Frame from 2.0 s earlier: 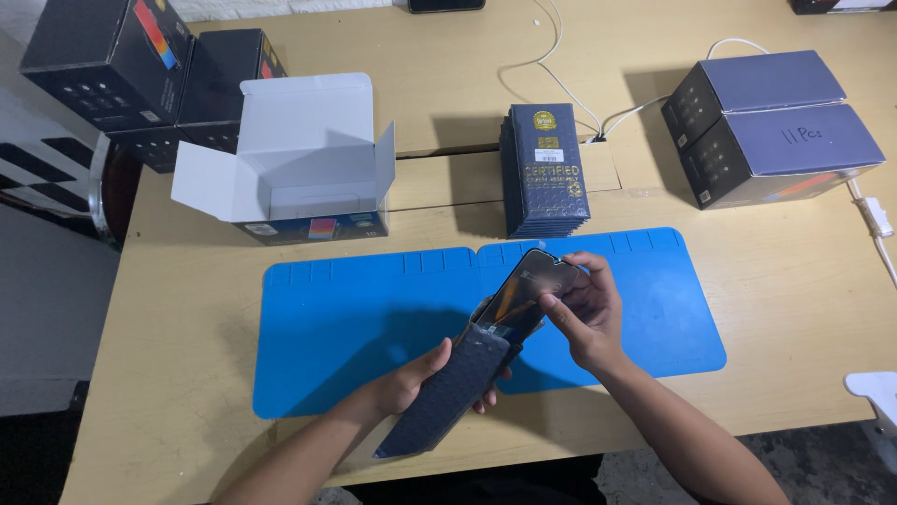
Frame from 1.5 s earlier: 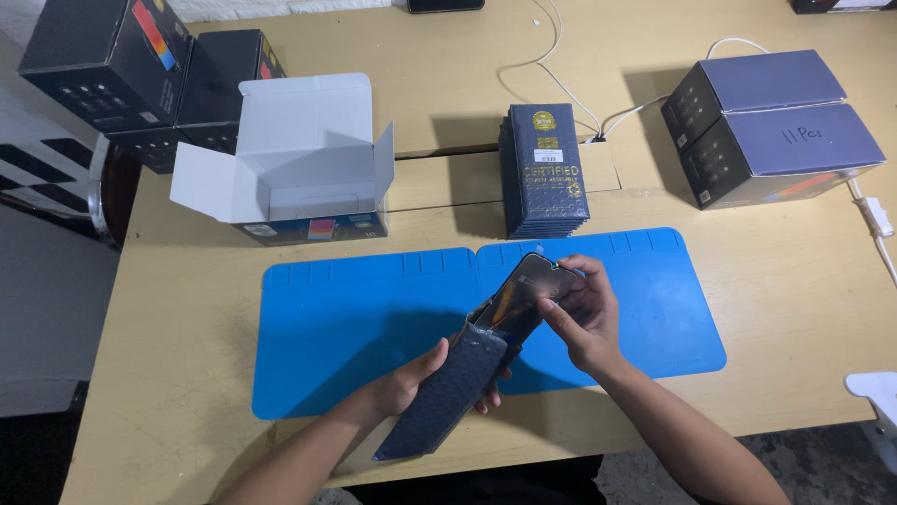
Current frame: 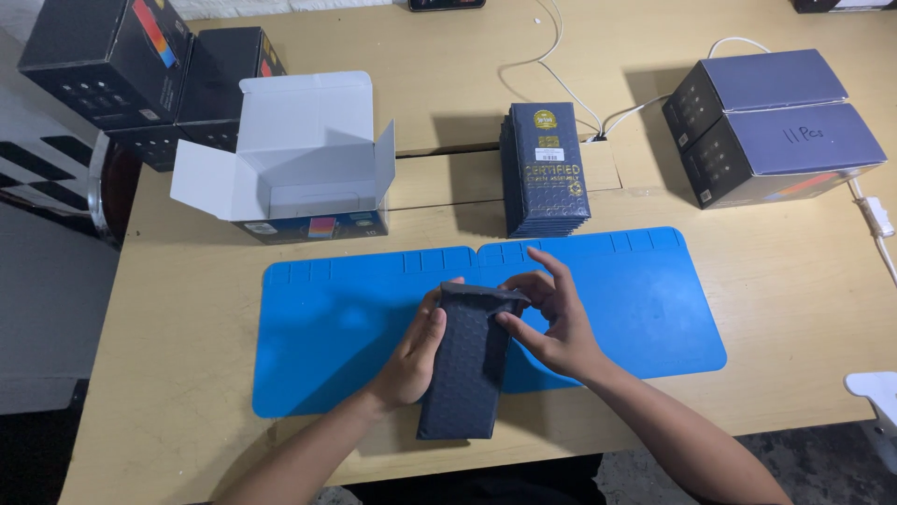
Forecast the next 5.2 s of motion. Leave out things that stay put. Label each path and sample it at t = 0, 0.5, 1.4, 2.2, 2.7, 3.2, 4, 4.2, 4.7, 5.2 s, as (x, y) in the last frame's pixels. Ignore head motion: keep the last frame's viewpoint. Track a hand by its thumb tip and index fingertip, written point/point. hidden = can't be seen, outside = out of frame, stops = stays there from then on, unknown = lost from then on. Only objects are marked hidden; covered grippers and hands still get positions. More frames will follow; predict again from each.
dark padded pouch with gold print: (467, 362) (459, 375) (456, 372) (460, 368) (451, 307) (441, 285) (441, 305) (440, 320) (411, 329) (239, 339)
left hand: (441, 316)/(469, 285) (433, 308)/(458, 290) (429, 302)/(449, 298) (450, 315)/(452, 281) (438, 314)/(440, 289) (429, 295)/(423, 262) (373, 276)/(403, 279) (410, 343)/(412, 265) (422, 365)/(391, 279) (259, 340)/(222, 299)
right hand: (503, 317)/(526, 253) (499, 312)/(480, 303) (489, 330)/(471, 305) (495, 314)/(479, 291) (528, 290)/(509, 266) (494, 336)/(474, 297) (501, 324)/(473, 298) (490, 341)/(458, 322) (479, 352)/(451, 328) (484, 346)/(459, 344)

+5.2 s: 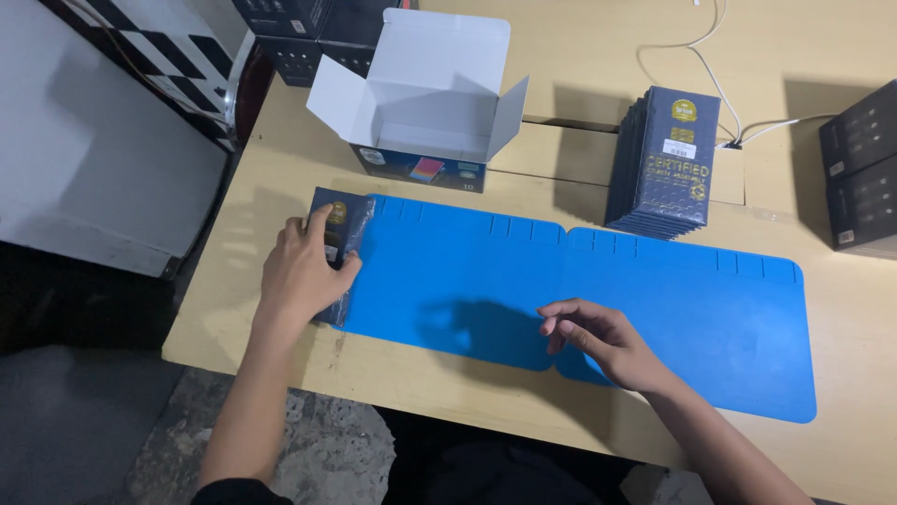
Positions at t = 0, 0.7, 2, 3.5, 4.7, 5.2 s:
dark padded pouch with gold print: (678, 154) (678, 154) (700, 155) (544, 310) (531, 285) (533, 282)
left hand: (353, 259)/(329, 213) (386, 241)/(353, 204) (555, 271)/(553, 239) (556, 342)/(592, 287) (548, 323)/(565, 257) (553, 323)/(564, 251)
right hand: (563, 324)/(537, 316) (588, 302)/(567, 293) (722, 226)/(727, 213) (605, 292)/(581, 288) (620, 267)/(603, 246) (603, 279)/(585, 293)

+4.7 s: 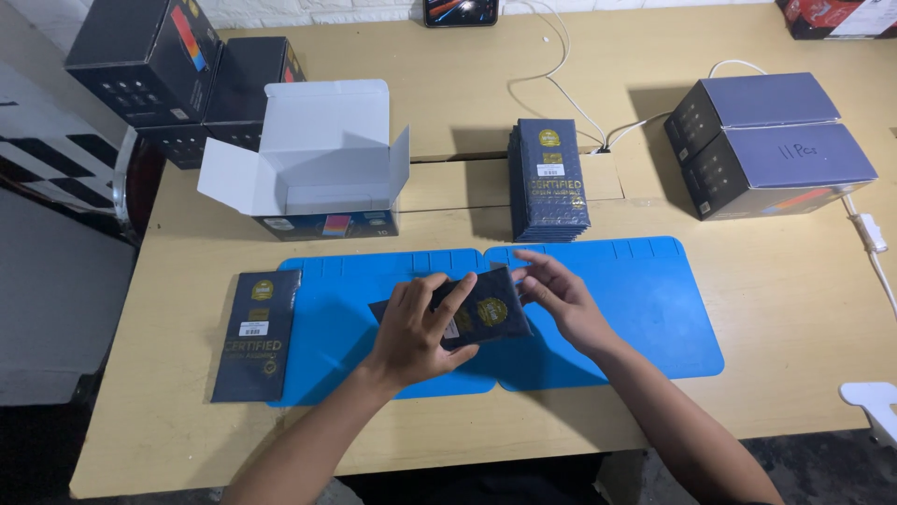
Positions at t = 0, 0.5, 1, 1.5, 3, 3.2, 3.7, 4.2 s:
dark padded pouch with gold print: (454, 314) (456, 310) (452, 297) (468, 318) (475, 321) (476, 319) (480, 322) (458, 303)
left hand: (480, 346)/(477, 282) (484, 345)/(475, 276) (472, 328)/(465, 265) (489, 356)/(469, 267) (492, 363)/(498, 292) (491, 359)/(498, 295) (494, 359)/(502, 300) (482, 336)/(473, 274)
right hand: (527, 279)/(510, 264) (517, 293)/(506, 310) (540, 270)/(530, 280) (514, 313)/(493, 314) (526, 316)/(523, 323) (521, 313)/(522, 321) (517, 317)/(514, 327) (577, 247)/(574, 261)

